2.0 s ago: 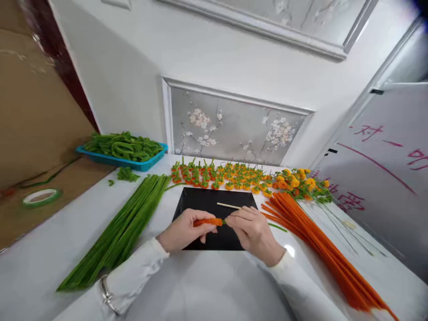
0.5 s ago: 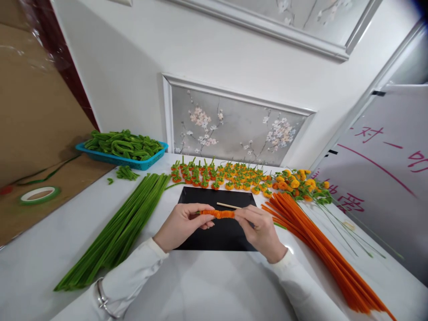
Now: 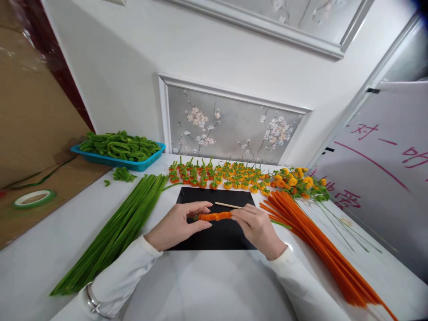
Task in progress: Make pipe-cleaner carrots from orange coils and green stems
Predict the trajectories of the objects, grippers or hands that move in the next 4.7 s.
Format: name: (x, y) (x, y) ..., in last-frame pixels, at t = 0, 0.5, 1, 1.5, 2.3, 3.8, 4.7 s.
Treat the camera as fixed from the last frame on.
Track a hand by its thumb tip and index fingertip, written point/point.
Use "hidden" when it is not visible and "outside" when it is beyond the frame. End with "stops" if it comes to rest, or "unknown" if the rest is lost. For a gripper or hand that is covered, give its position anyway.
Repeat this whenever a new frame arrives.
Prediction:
orange pipe-cleaner coil on a green stem: (215, 217) (213, 224) (214, 224) (210, 223) (212, 220) (220, 224) (238, 217)
left hand: (211, 224)/(213, 205) (212, 229)/(216, 229) (213, 225)/(218, 228) (215, 232)/(218, 208) (214, 222)/(218, 223) (220, 224)/(219, 218) (218, 215)/(218, 204)
right hand: (235, 215)/(228, 216) (223, 227)/(218, 221) (222, 226)/(218, 224) (225, 223)/(220, 220) (230, 217)/(225, 220) (218, 227)/(216, 224) (235, 217)/(229, 213)

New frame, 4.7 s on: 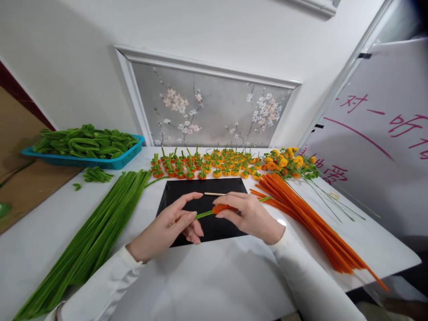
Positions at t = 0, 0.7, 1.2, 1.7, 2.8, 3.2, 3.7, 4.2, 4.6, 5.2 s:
orange pipe-cleaner coil on a green stem: (223, 210) (211, 225) (209, 218) (192, 195) (195, 208) (187, 199) (189, 200) (190, 200) (189, 201) (194, 203)
left hand: (200, 211)/(202, 198) (208, 242)/(210, 229) (210, 242)/(207, 237) (191, 207)/(190, 206) (195, 207)/(202, 211) (186, 201)/(191, 200) (186, 201)/(192, 198) (190, 203)/(196, 201) (188, 202)/(194, 199) (196, 207)/(203, 205)
right hand: (220, 211)/(214, 206) (214, 225)/(203, 214) (224, 210)/(223, 213) (227, 217)/(211, 226) (216, 221)/(211, 222) (209, 224)/(212, 233) (213, 224)/(215, 233) (210, 221)/(209, 230) (211, 222)/(211, 230) (207, 221)/(208, 226)

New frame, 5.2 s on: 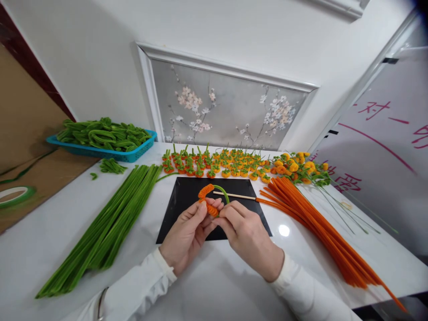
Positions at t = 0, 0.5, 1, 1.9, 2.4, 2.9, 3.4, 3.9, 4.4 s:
orange pipe-cleaner coil on a green stem: (207, 199) (209, 195) (215, 190) (222, 195) (212, 188) (209, 187) (211, 190) stops
left hand: (208, 203)/(215, 202) (206, 198)/(212, 194) (215, 194)/(220, 194) (224, 198)/(230, 194) (212, 191)/(216, 188) (209, 190)/(209, 189) (213, 191)/(214, 191) (209, 193)/(213, 191) (208, 194)/(214, 190)
right hand: (218, 218)/(218, 223) (217, 211)/(218, 215) (224, 203)/(220, 204) (229, 196)/(224, 193) (231, 195)/(228, 195) (224, 211)/(221, 217) (224, 207)/(221, 211) (233, 210)/(229, 221) (225, 211)/(224, 214)

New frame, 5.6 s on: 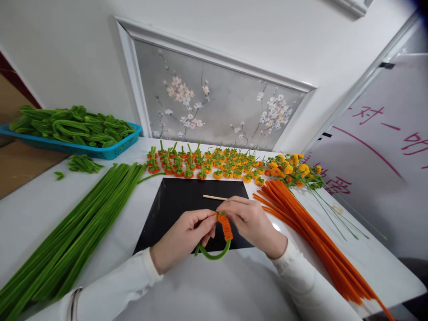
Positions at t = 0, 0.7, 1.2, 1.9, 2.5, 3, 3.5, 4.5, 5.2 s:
orange pipe-cleaner coil on a green stem: (224, 224) (214, 222) (207, 211) (214, 208) (220, 204) (199, 223) (202, 213) (209, 214) (214, 214)
left hand: (219, 216)/(213, 236) (213, 214)/(215, 224) (207, 208)/(213, 214) (203, 199)/(205, 210) (205, 203)/(208, 205) (213, 207)/(212, 224) (207, 202)/(213, 211) (208, 222)/(218, 208) (209, 219)/(209, 217)
right hand: (227, 210)/(215, 214) (242, 197)/(236, 197) (255, 192)/(248, 194) (228, 205)/(225, 212) (234, 202)/(232, 208) (213, 220)/(213, 224) (224, 214)/(223, 218) (221, 212)/(216, 211) (223, 212)/(221, 211)

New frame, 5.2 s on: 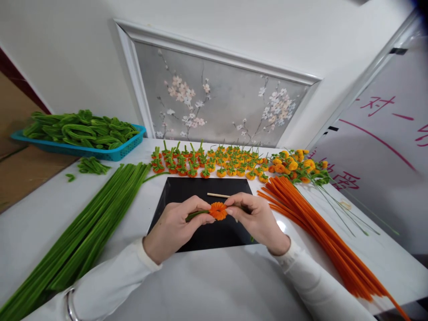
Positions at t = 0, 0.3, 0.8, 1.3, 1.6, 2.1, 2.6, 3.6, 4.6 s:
orange pipe-cleaner coil on a green stem: (218, 211) (219, 211) (218, 212) (210, 211) (209, 208) (212, 224) (213, 217) stops
left hand: (213, 216)/(213, 214) (211, 214)/(214, 211) (204, 193)/(215, 200) (215, 219)/(221, 205) (215, 214)/(216, 203) (220, 215)/(219, 219) (217, 217)/(222, 209) (214, 218)/(219, 210) (218, 215)/(215, 211)
right hand: (227, 209)/(225, 207) (227, 213)/(226, 208) (228, 210)/(226, 210) (224, 219)/(219, 205) (227, 209)/(218, 206) (223, 214)/(217, 216) (229, 213)/(224, 215) (230, 210)/(225, 210) (228, 219)/(227, 230)

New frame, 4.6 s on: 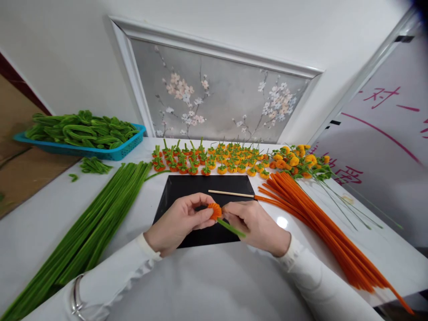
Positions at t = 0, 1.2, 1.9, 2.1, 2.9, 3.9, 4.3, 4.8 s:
left hand: (219, 211)/(216, 207) (215, 205)/(220, 207) (219, 210)/(225, 204) (218, 211)/(223, 208) (220, 214)/(222, 208) (224, 220)/(218, 197) (216, 215)/(221, 207) (222, 218)/(219, 204)
right hand: (228, 215)/(228, 226) (219, 215)/(223, 216) (224, 217)/(218, 215) (226, 216)/(218, 217) (228, 213)/(220, 212) (226, 203)/(223, 207) (222, 208)/(219, 212) (233, 207)/(224, 212)

